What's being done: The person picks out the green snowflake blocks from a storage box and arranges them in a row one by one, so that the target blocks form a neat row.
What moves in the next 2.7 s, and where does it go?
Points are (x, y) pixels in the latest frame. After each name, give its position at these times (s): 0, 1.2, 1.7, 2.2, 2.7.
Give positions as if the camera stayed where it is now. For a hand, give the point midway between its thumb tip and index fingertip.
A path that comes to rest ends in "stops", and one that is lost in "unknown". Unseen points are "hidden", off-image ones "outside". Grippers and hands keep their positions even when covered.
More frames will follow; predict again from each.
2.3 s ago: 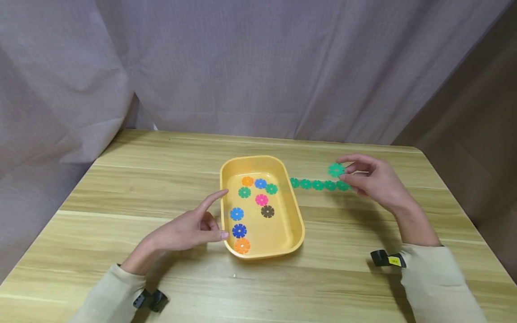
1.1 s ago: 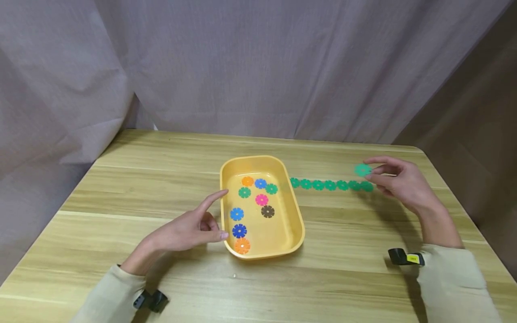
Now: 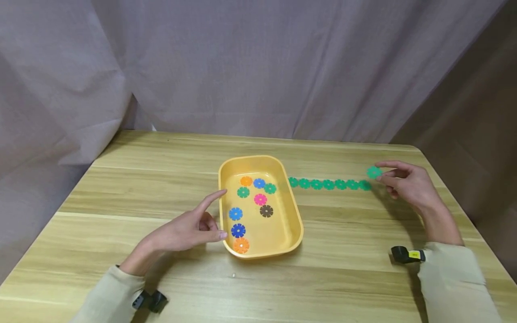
green snowflake block: (374, 172) (378, 184) stops
right hand: (381, 171) (389, 183) (389, 184) (389, 175) unknown

